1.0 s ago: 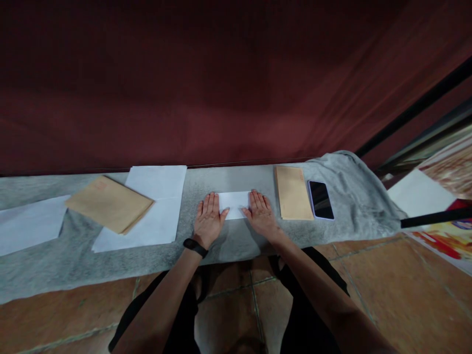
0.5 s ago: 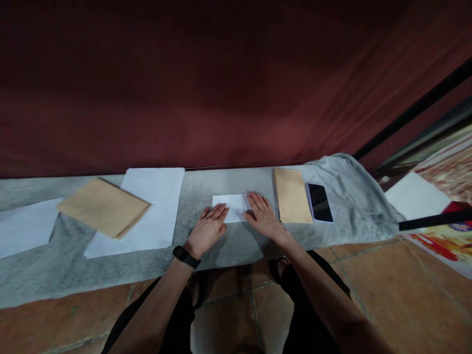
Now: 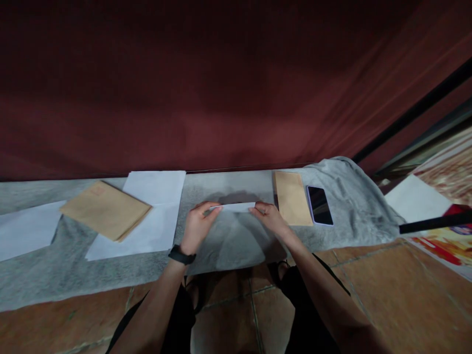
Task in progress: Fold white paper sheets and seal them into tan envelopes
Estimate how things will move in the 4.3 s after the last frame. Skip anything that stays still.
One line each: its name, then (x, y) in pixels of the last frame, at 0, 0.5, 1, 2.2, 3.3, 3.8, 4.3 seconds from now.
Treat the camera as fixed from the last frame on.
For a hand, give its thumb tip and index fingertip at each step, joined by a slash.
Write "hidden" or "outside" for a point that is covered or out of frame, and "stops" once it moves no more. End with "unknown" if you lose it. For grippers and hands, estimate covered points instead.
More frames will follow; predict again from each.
left hand: (220, 208)/(220, 207) (216, 211)/(217, 197) (233, 219)/(233, 205) (231, 225)/(232, 210) (222, 221)/(215, 206) (243, 244)/(239, 227) (234, 236)/(235, 223)
right hand: (250, 210)/(248, 214) (251, 213)/(252, 213) (244, 211)/(243, 205) (230, 217)/(228, 206) (244, 216)/(248, 201) (223, 225)/(218, 217) (229, 219)/(225, 209)

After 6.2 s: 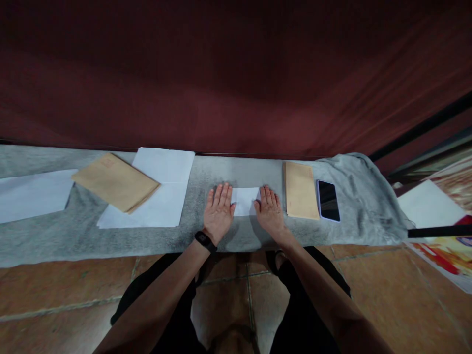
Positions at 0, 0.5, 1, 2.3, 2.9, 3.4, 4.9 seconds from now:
left hand: (235, 205)/(231, 188) (238, 216)/(242, 198) (234, 213)/(232, 195) (235, 206)/(231, 191) (238, 211)/(234, 193) (240, 225)/(242, 207) (231, 199)/(229, 188)
right hand: (256, 202)/(261, 188) (237, 215)/(241, 197) (243, 216)/(250, 197) (242, 205)/(248, 190) (251, 204)/(259, 190) (240, 221)/(244, 202) (242, 205)/(248, 189)

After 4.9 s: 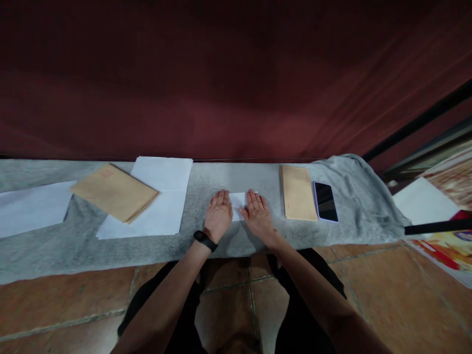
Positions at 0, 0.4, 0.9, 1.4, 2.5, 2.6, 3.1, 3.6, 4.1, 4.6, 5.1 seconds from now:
folded white paper: (237, 206) (240, 209) (253, 195) (240, 208) stops
left hand: (230, 204)/(228, 193) (227, 201)/(230, 201) (227, 188)/(228, 187) (226, 201)/(228, 188) (245, 218)/(248, 201) (247, 223)/(249, 203) (243, 219)/(235, 201) (245, 219)/(247, 201) (244, 218)/(243, 201) (247, 219)/(245, 203) (254, 221)/(260, 208)
right hand: (241, 209)/(247, 194) (229, 229)/(237, 203) (256, 197)/(248, 192) (257, 206)/(258, 201) (247, 208)/(245, 199) (242, 211)/(240, 200) (246, 213)/(250, 198) (248, 214)/(250, 200) (247, 218)/(252, 202) (252, 225)/(253, 211) (259, 236)/(256, 217)

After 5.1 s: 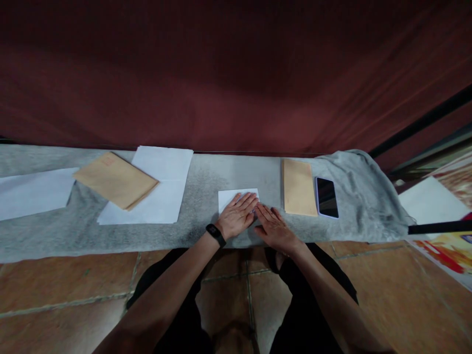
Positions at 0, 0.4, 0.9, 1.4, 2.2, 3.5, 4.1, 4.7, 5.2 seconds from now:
left hand: (253, 214)/(259, 201) (254, 204)/(259, 193) (255, 214)/(261, 202) (251, 221)/(257, 214) (238, 206)/(235, 188) (235, 211)/(225, 193) (244, 223)/(246, 205) (243, 221)/(240, 202) (233, 209)/(226, 194)
right hand: (257, 229)/(254, 210) (257, 230)/(254, 212) (263, 215)/(255, 211) (254, 206)/(249, 197) (246, 204)/(250, 189) (255, 209)/(257, 194) (242, 220)/(243, 202) (251, 218)/(253, 200) (253, 214)/(257, 198)

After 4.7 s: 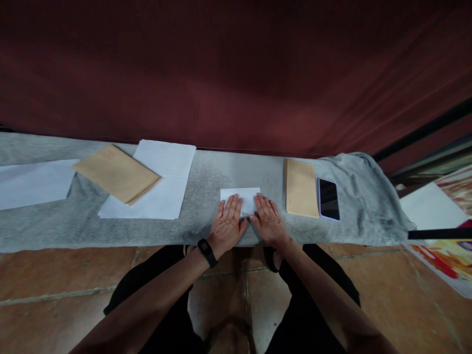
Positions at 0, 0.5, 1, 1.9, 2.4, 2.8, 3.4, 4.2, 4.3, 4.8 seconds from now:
folded white paper: (240, 203) (240, 203) (240, 203) (240, 202) (240, 205) (256, 192) (242, 199) stops
left hand: (245, 220)/(242, 200) (234, 207)/(228, 192) (228, 195)/(229, 191) (233, 197)/(233, 188) (233, 191)/(230, 194) (239, 190)/(237, 182) (228, 193)/(233, 185) (229, 195)/(236, 187) (230, 194)/(236, 185) (240, 208)/(241, 192)
right hand: (252, 217)/(255, 198) (254, 213)/(259, 197) (237, 218)/(244, 200) (247, 209)/(253, 193) (237, 222)/(243, 198) (259, 193)/(250, 191) (258, 208)/(258, 194) (261, 204)/(259, 198) (255, 201)/(253, 193) (244, 206)/(245, 192)

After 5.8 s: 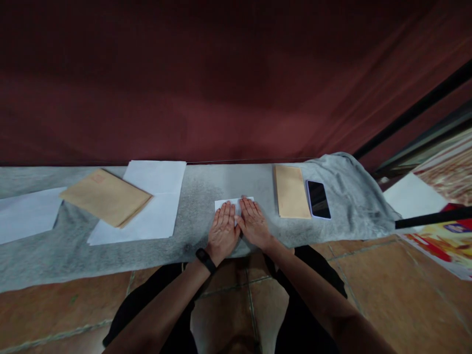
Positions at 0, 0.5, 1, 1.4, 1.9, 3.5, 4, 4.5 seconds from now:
tan envelope: (105, 198) (105, 198) (105, 198) (105, 198) (105, 198) (105, 198) (101, 201) (94, 206)
left hand: (236, 224)/(234, 207) (237, 225)/(229, 208) (236, 240)/(227, 221) (245, 244)/(238, 228) (237, 231)/(234, 214) (123, 207)/(95, 217) unknown
right hand: (237, 218)/(240, 202) (243, 216)/(248, 200) (246, 217)/(251, 203) (230, 225)/(223, 217) (239, 213)/(240, 199) (242, 218)/(246, 203) stops

